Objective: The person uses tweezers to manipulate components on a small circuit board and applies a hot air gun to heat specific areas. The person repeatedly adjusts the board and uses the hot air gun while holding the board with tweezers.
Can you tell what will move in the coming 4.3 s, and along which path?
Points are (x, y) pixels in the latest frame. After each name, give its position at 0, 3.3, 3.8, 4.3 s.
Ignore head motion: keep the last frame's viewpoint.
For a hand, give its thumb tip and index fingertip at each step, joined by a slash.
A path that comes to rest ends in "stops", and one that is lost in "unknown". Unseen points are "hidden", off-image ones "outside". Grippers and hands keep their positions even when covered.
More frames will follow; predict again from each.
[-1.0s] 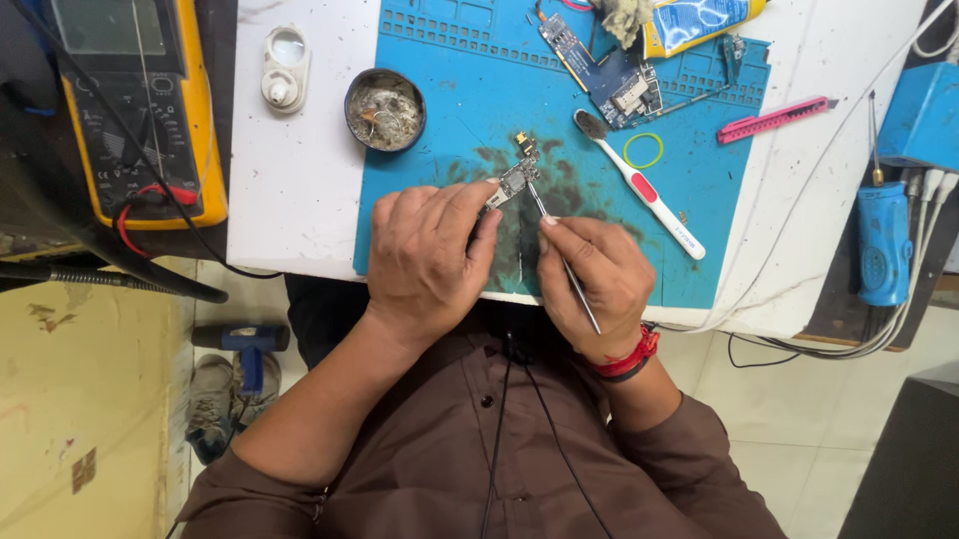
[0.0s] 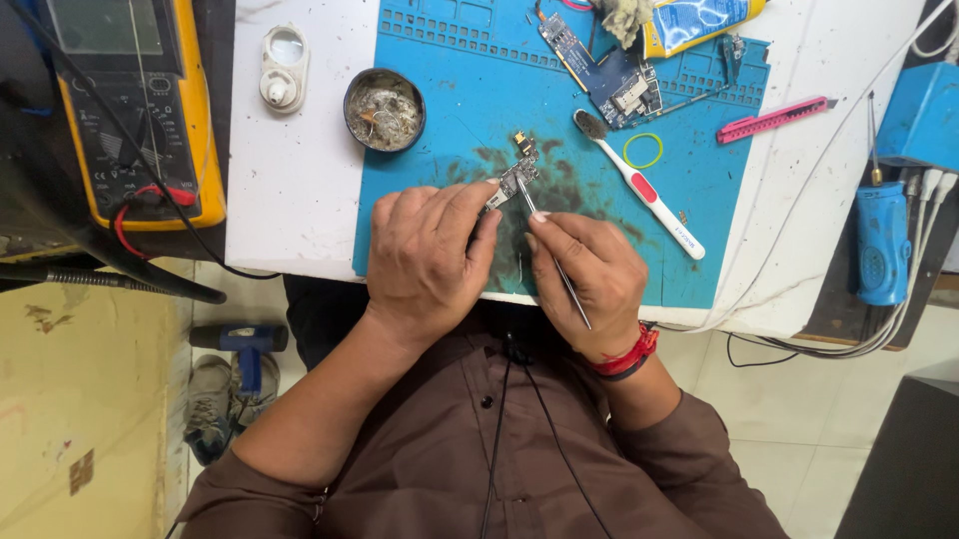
metal tweezers: (553, 255) (593, 236) stops
right hand: (538, 240)/(535, 217) (570, 221)/(573, 199) stops

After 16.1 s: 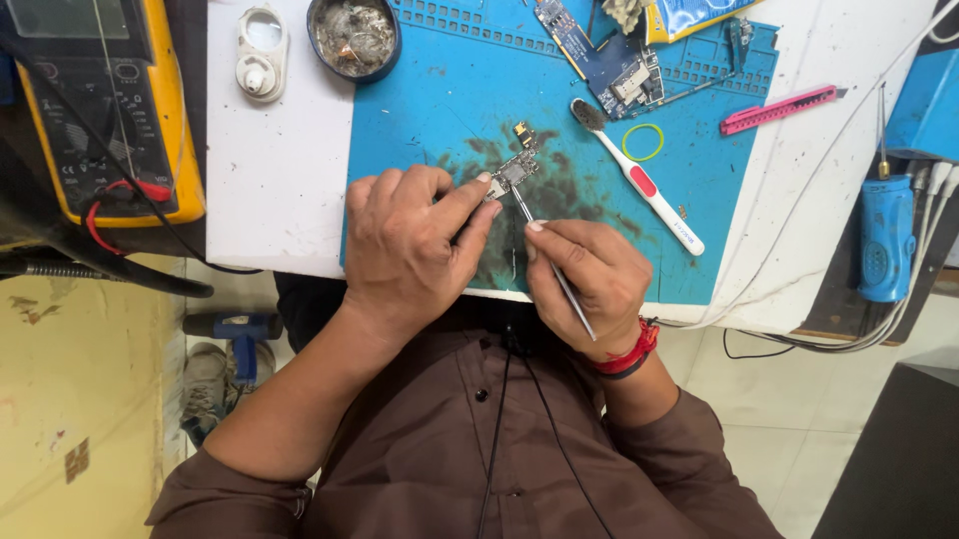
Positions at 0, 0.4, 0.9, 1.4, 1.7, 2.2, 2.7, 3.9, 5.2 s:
metal tweezers: (553, 264) (562, 256) (559, 258) (560, 254) (557, 254) (564, 248) (563, 247) (565, 257) (559, 267)
right hand: (538, 243)/(537, 223) (545, 242)/(542, 221) (537, 241)/(534, 219) (537, 238)/(535, 217) (539, 239)/(535, 218) (544, 227)/(544, 203) (549, 233)/(549, 213) (549, 240)/(546, 221) (545, 249)/(542, 232)

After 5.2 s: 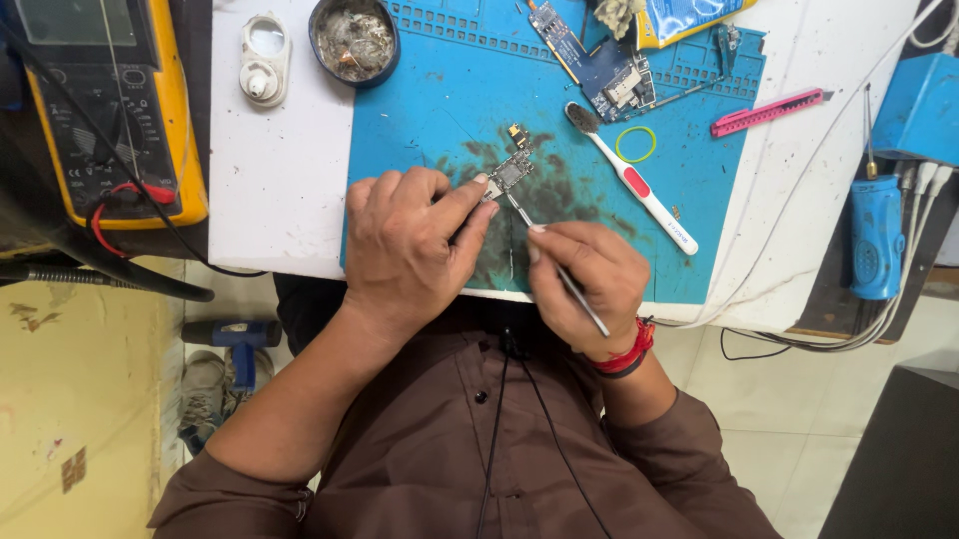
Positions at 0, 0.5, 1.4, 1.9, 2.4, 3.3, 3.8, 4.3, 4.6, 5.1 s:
metal tweezers: (557, 265) (579, 267) (579, 253) (584, 246) (588, 246) (567, 243) (570, 242) (565, 244) (571, 247) (565, 252)
left hand: (491, 210)/(485, 181) (489, 228)/(497, 211) (487, 223)/(480, 205) (487, 225)/(481, 208) (494, 230)/(487, 214) (489, 218)/(484, 205) stops
right hand: (544, 247)/(541, 231) (558, 258)/(556, 243) (553, 250)/(555, 228) (555, 244)/(558, 221) (554, 245)/(557, 226) (541, 216)/(547, 208) (542, 218)/(543, 208) (544, 221)/(546, 211) (545, 219)/(551, 212) (543, 225)/(549, 221)

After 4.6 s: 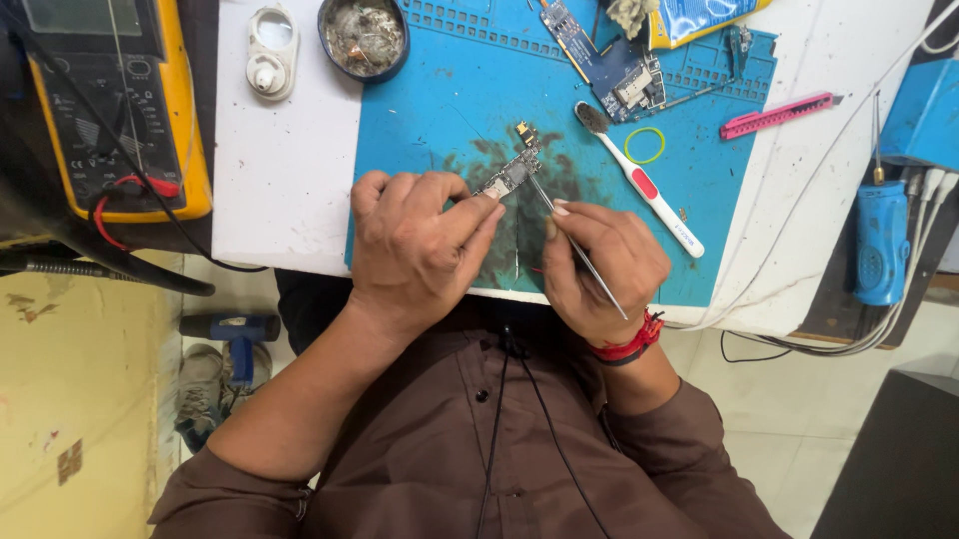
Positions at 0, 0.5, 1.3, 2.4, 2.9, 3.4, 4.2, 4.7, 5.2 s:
metal tweezers: (578, 249) (572, 254) (569, 252) (590, 233) (595, 226) (590, 231) (658, 224) (607, 206) (591, 212)
small narrow circuit board: (503, 181) (504, 181) (502, 182) (500, 180) (501, 182) (502, 182) (528, 216) (510, 168) (515, 178)
left hand: (496, 215)/(489, 205) (497, 215)/(490, 204) (496, 213)/(488, 205) (494, 214)/(487, 204) (495, 217)/(487, 206) (495, 215)/(487, 207) (532, 280)/(534, 168) (532, 224)/(468, 87) (492, 210)/(478, 131)
right hand: (553, 220)/(559, 213) (550, 226)/(557, 222) (548, 228)/(553, 218) (558, 211)/(564, 195) (561, 210)/(565, 192) (557, 214)/(563, 197) (642, 208)/(645, 193) (573, 201)/(578, 177) (558, 203)/(566, 183)

